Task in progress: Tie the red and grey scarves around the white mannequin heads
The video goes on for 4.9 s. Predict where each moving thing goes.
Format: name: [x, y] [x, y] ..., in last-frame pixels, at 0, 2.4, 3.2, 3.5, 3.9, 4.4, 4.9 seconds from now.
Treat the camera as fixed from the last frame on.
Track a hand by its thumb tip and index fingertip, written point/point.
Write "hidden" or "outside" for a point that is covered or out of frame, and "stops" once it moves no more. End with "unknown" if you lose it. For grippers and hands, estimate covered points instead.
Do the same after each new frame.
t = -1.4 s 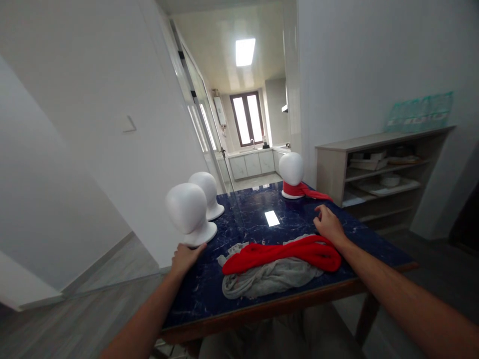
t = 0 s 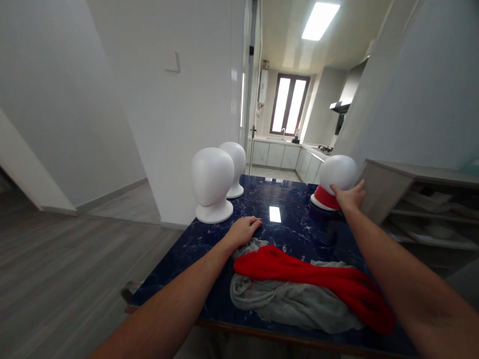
white mannequin head: [336, 178] [294, 199] stops
coral red scarf: [326, 198] [296, 229] [303, 240] [309, 244] [352, 292] [417, 282] [382, 275]
left hand: [261, 222]/[264, 225] [277, 240]/[272, 216] [280, 242]/[273, 215] [279, 243]/[273, 214] [278, 241]/[272, 215] [253, 232]/[255, 217] [255, 244]/[263, 239]
right hand: [330, 187]/[364, 182] [303, 230]/[301, 223] [317, 252]/[320, 252] [331, 268]/[334, 271] [449, 352]/[435, 351] outside [364, 216]/[371, 219]

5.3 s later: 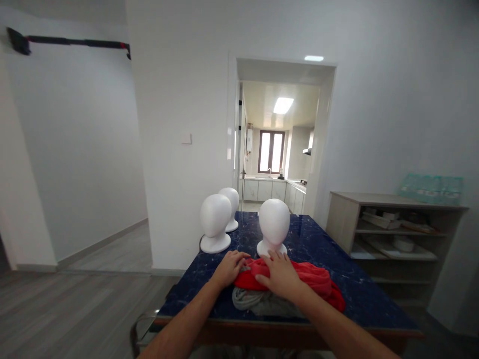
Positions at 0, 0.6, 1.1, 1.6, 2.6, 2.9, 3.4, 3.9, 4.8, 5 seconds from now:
white mannequin head: [274, 226] [274, 226] [274, 225] [253, 223] [198, 245] stops
coral red scarf: [296, 275] [290, 278] [290, 278] [290, 278] [290, 278] [290, 278] [289, 253] [252, 225] [244, 227] [244, 227]
bright red scarf: [253, 282] [253, 282] [253, 282] [253, 282] [253, 282] [253, 282] [304, 266] [262, 220] [251, 240] [251, 240]
grey scarf: [266, 303] [266, 303] [266, 303] [266, 303] [266, 303] [266, 303] [290, 271] [263, 243] [252, 249] [252, 249]
left hand: [245, 260]/[251, 258] [252, 256]/[249, 243] [277, 245]/[266, 228] [253, 250]/[245, 236] [187, 293]/[172, 284] [244, 326]/[255, 305] [291, 277]/[293, 272] [275, 235]/[274, 231] [282, 275]/[280, 264] [281, 272]/[280, 264]
right hand: [256, 276]/[261, 259] [296, 252]/[296, 250] [327, 249]/[327, 252] [327, 250]/[327, 251] [323, 252]/[324, 251] [323, 252]/[324, 251] [325, 251]/[326, 250] [324, 254]/[325, 252] [319, 257]/[322, 257] [319, 259]/[322, 255]

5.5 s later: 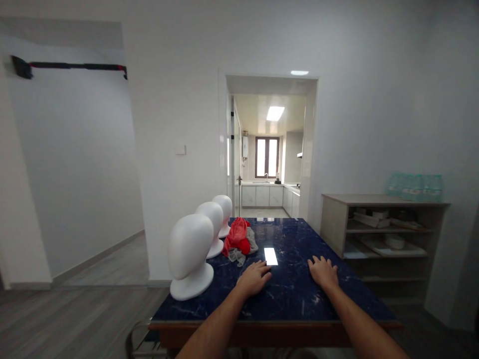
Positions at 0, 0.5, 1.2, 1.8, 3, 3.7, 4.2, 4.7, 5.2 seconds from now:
white mannequin head: [191, 252] [191, 252] [191, 252] [191, 252] [191, 252] [191, 252] [191, 252] [194, 253] [252, 247]

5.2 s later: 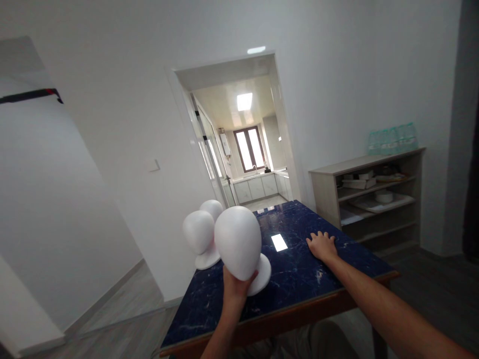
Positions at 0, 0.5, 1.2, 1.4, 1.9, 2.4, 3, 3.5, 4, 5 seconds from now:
white mannequin head: [240, 247] [265, 236] stops
coral red scarf: [234, 233] [234, 233] [234, 233] [234, 233] [236, 228] [234, 218] [204, 215] [218, 227] [232, 213] [259, 185]
left hand: [253, 269]/[235, 253] [278, 257]/[258, 243] [263, 273]/[253, 251] [243, 255]/[238, 243] [240, 239]/[234, 242] [230, 197]/[230, 199] [189, 157]/[190, 160] [198, 125]/[209, 128] [195, 112]/[212, 115] [212, 182]/[208, 185]
right hand: [308, 238]/[312, 238] [308, 238]/[313, 238] [308, 238]/[313, 238] [308, 238]/[313, 238] [308, 238]/[313, 237] [308, 239]/[313, 237] [314, 228]/[314, 225] [239, 254]/[232, 232] [248, 267]/[234, 266] [298, 185]/[299, 192]

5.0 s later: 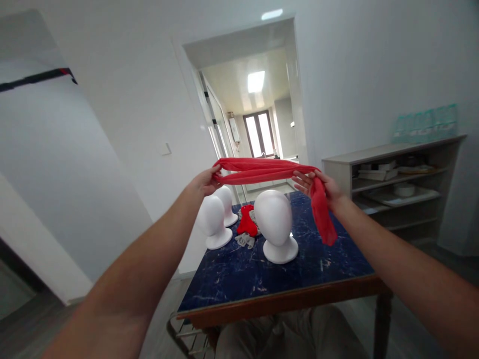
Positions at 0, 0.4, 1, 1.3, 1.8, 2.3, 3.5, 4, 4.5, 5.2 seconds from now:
coral red scarf: [269, 171] [295, 208] [275, 256] [278, 255] [279, 255] [277, 256] [274, 256] [275, 251] [285, 253] [289, 243]
left hand: [221, 166]/[218, 169] [241, 202]/[239, 206] [267, 254]/[271, 254] [278, 260]/[277, 255] [280, 259]/[283, 253] [284, 263]/[287, 255] [274, 251]/[276, 256] [275, 267]/[269, 244] unknown
right hand: [312, 171]/[313, 179] [298, 197]/[295, 199] [291, 234]/[291, 238] [284, 246]/[282, 242] [287, 251]/[284, 252] [281, 250]/[280, 248] [288, 250]/[286, 256] [284, 256]/[284, 261] [300, 253]/[299, 257] [319, 235]/[317, 239]

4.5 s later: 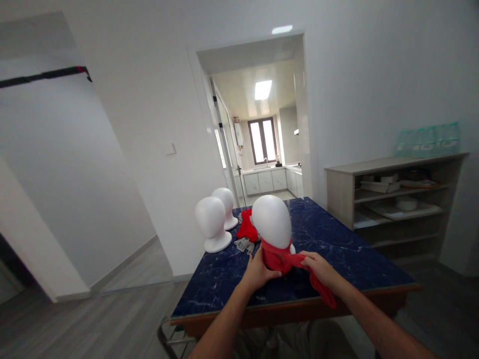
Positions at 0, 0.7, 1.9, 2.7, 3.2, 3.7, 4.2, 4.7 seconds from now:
white mannequin head: [272, 228] [272, 228] [274, 227] [318, 191] [303, 190] stops
coral red scarf: [287, 261] [290, 251] [302, 245] [341, 216] [321, 210] [320, 211] [314, 209] [314, 209]
right hand: [302, 262]/[301, 266] [321, 244]/[319, 248] [275, 242]/[277, 238] [312, 207]/[330, 203] [298, 203]/[315, 200] [297, 207]/[315, 199] [303, 220]/[316, 216] [302, 234]/[297, 229]

